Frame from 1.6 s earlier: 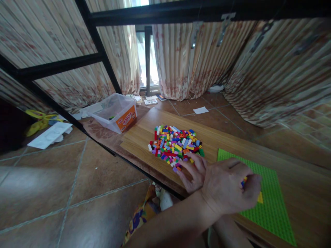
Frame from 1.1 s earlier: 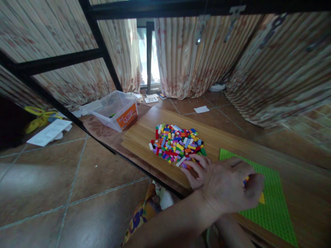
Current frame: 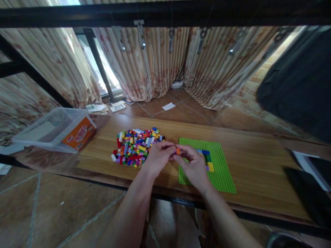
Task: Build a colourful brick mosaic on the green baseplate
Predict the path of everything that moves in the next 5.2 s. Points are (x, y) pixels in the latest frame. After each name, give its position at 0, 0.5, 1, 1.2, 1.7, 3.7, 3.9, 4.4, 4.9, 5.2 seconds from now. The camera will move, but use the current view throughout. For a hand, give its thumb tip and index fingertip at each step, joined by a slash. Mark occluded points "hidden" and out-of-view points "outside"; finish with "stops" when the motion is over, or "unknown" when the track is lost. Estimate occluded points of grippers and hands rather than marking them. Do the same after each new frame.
small orange brick: (178, 151) (192, 150) (214, 154) (211, 155) (208, 157) hidden hidden (205, 160) stops
small pinkish-purple brick: hidden (182, 151) hidden hidden hidden hidden hidden hidden (206, 162) (206, 162)
left hand: (178, 148)/(180, 149) (184, 149)/(186, 149) (188, 153)/(191, 154) (189, 154)/(192, 155) (189, 154)/(192, 155) (186, 155)/(191, 156) (190, 155)/(194, 156) (196, 157)/(200, 156) (205, 163)/(210, 163) (207, 163)/(210, 164)
right hand: (175, 156)/(174, 147) (193, 152)/(190, 146) (212, 157)/(211, 152) (211, 157)/(207, 155) (208, 158)/(206, 157) (203, 156)/(209, 149) (203, 156)/(210, 149) (219, 149)/(215, 148) (216, 153)/(212, 151) (216, 154)/(212, 152)

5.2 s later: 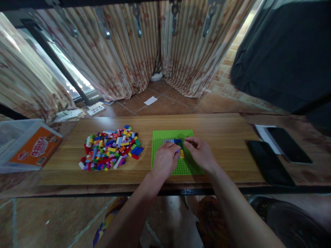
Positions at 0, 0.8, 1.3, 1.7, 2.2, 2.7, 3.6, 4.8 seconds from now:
small pinkish-purple brick: (178, 152) hidden hidden (175, 144) (176, 146) (176, 146) hidden hidden
left hand: (178, 153)/(182, 153) (168, 149)/(174, 148) (168, 151)/(174, 148) (167, 151)/(174, 148) (167, 152)/(174, 149) (168, 152)/(174, 150) (169, 155)/(176, 150) (181, 161)/(177, 150)
right hand: (185, 142)/(183, 141) (178, 152)/(175, 151) (177, 153)/(176, 155) (176, 142)/(175, 144) (176, 143)/(174, 145) (176, 143)/(174, 145) (176, 144)/(177, 146) (173, 143)/(175, 144)

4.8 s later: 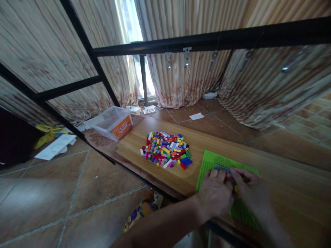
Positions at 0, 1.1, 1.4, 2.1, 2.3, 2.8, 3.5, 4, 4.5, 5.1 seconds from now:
left hand: (238, 196)/(233, 180) (226, 184)/(225, 178) (225, 183)/(225, 178) (224, 183)/(225, 181) (225, 184)/(225, 181) (178, 148)/(176, 142) (169, 148)/(172, 142) (171, 149)/(172, 143) (165, 144)/(170, 141) (162, 142)/(165, 140)
right hand: (232, 170)/(230, 172) (222, 167)/(220, 169) (222, 167)/(220, 169) (222, 167)/(219, 169) (221, 167)/(219, 168) (224, 169)/(222, 170) (219, 168)/(216, 168) (217, 168)/(215, 168) stops

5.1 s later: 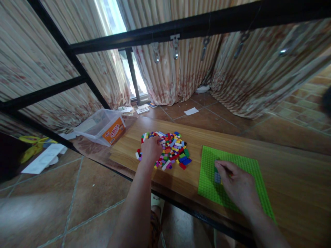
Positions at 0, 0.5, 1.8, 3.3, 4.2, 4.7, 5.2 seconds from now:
small purple brick: hidden hidden hidden hidden (163, 142) (169, 142) (193, 154)
left hand: (158, 143)/(161, 140) (158, 146)/(164, 142) (158, 147)/(163, 146) (163, 142)/(164, 141) (163, 145)/(166, 143) (171, 144)/(174, 141) (224, 173)/(221, 173)
right hand: (217, 165)/(215, 165) (215, 166)/(213, 166) (214, 167)/(212, 166) (263, 157)/(257, 159) (243, 158)/(240, 159) (251, 159)/(246, 160) (245, 160)/(240, 161)

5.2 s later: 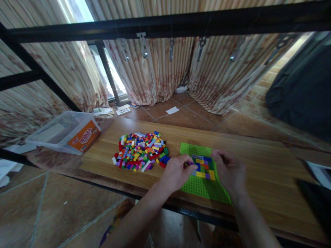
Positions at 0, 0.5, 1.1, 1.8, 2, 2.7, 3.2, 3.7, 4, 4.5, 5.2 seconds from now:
small purple brick: (170, 153) (199, 166) (215, 167) (208, 171) (207, 171) (207, 171) (207, 171) (208, 173) (208, 175) (208, 178) (208, 178)
left hand: (197, 167)/(195, 167) (202, 157)/(201, 169) (194, 159)/(195, 166) (193, 161)/(194, 166) (192, 162)/(194, 166) (192, 162)/(194, 166) (192, 162)/(194, 166) (192, 163)/(194, 166) (190, 162)/(193, 164) (141, 138)/(144, 140) (125, 135)/(128, 137)
right hand: (213, 153)/(210, 154) (201, 167)/(198, 160) (214, 167)/(212, 165) (207, 172)/(205, 169) (207, 172)/(205, 168) (208, 166)/(206, 170) (206, 171)/(204, 170) (205, 171)/(205, 172) (205, 167)/(205, 168) (169, 175)/(167, 177) (160, 165)/(160, 164)

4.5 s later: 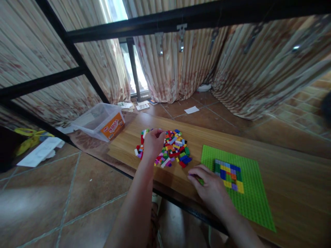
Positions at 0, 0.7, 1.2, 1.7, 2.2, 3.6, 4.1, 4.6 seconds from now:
left hand: (164, 134)/(166, 135) (149, 129)/(151, 130) (143, 129)/(146, 129) (142, 128)/(144, 130) (141, 128)/(144, 131) (162, 136)/(163, 137) (177, 146)/(175, 152) (170, 143)/(170, 148)
right hand: (190, 175)/(187, 177) (180, 163)/(180, 162) (171, 162)/(170, 159) (164, 160)/(166, 158) (171, 156)/(173, 151) (172, 149)/(171, 148) (174, 148)/(173, 151) (174, 150)/(173, 151)

